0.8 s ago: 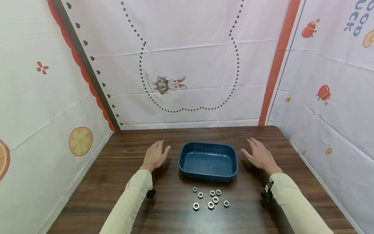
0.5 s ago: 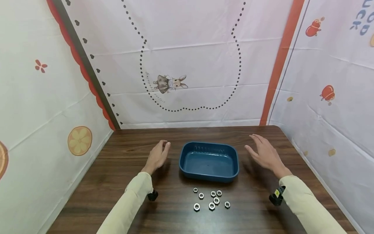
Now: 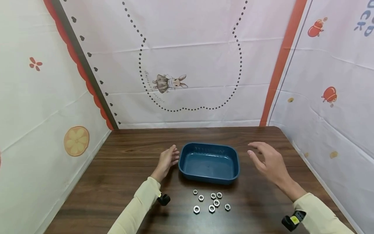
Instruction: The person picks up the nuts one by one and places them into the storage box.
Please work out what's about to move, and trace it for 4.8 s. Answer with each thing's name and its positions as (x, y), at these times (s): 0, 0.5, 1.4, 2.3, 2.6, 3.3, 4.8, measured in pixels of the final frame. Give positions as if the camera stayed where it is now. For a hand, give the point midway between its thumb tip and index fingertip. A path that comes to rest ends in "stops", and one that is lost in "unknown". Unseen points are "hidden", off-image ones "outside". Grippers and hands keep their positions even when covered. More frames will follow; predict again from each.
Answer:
silver hex nut: (227, 207) (227, 207) (228, 206) (233, 195) (233, 173) (214, 148) (192, 156)
left hand: (174, 148) (181, 153) stops
right hand: (248, 149) (240, 177) (224, 209) (230, 198) (229, 176) (211, 150) (188, 158)

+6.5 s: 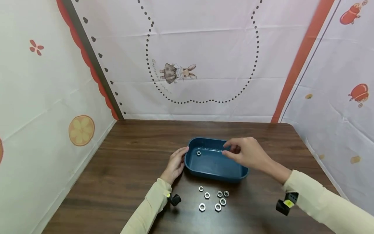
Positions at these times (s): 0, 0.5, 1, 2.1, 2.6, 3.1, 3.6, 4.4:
silver hex nut: (226, 194) (226, 194) (226, 194) (229, 193) (230, 193) (233, 183) (230, 165) (220, 149)
right hand: (221, 151) (230, 178) (227, 195) (226, 195) (226, 196) (230, 186) (228, 168) (217, 151)

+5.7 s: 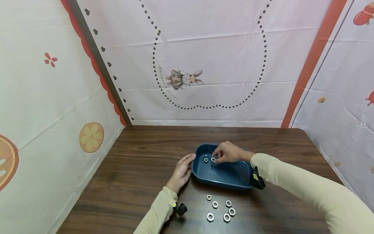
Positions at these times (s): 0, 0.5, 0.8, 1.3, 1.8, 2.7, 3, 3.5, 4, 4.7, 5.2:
silver hex nut: (232, 212) (232, 212) (232, 212) (232, 212) (232, 212) (232, 212) (232, 212) (233, 212) (234, 211) (239, 203) (238, 176)
right hand: (211, 160) (210, 161) (210, 162) (210, 159) (217, 150) (236, 199) (234, 210) (230, 215) (230, 214) (236, 206) (236, 179)

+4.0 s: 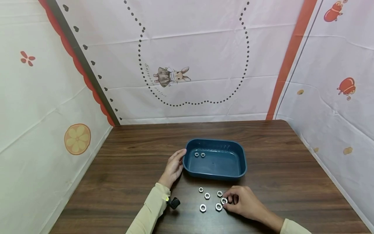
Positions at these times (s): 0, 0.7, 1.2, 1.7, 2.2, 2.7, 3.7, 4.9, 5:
silver hex nut: (224, 201) (228, 193) (226, 168) (220, 153) (213, 151) stops
right hand: (221, 204) (226, 195) (224, 170) (217, 155) (211, 153) (208, 154) (206, 156) (222, 174) (223, 181)

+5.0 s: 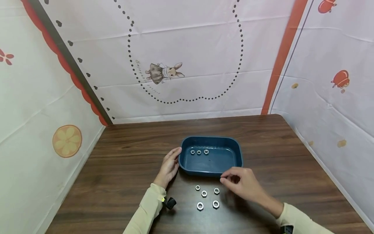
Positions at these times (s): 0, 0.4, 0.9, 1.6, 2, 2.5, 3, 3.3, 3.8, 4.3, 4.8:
silver hex nut: (216, 204) (216, 204) (216, 204) (220, 199) (221, 180) (217, 156) (207, 146) (200, 147) (193, 153) (190, 157) (191, 160)
right hand: (219, 181) (216, 203) (213, 207) (217, 202) (218, 184) (214, 159) (204, 149) (197, 149) (190, 155) (187, 159) (188, 161)

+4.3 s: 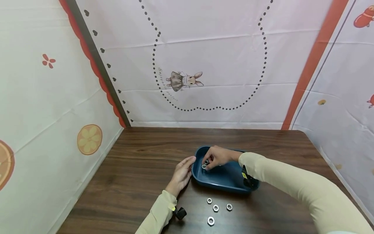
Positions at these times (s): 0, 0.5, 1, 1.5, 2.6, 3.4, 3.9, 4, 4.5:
silver hex nut: (229, 207) (229, 207) (229, 207) (229, 207) (231, 206) (233, 205) (235, 204) (236, 202) (240, 182)
right hand: (201, 168) (202, 170) (205, 160) (228, 175) (229, 209) (230, 209) (232, 207) (233, 204) (237, 185)

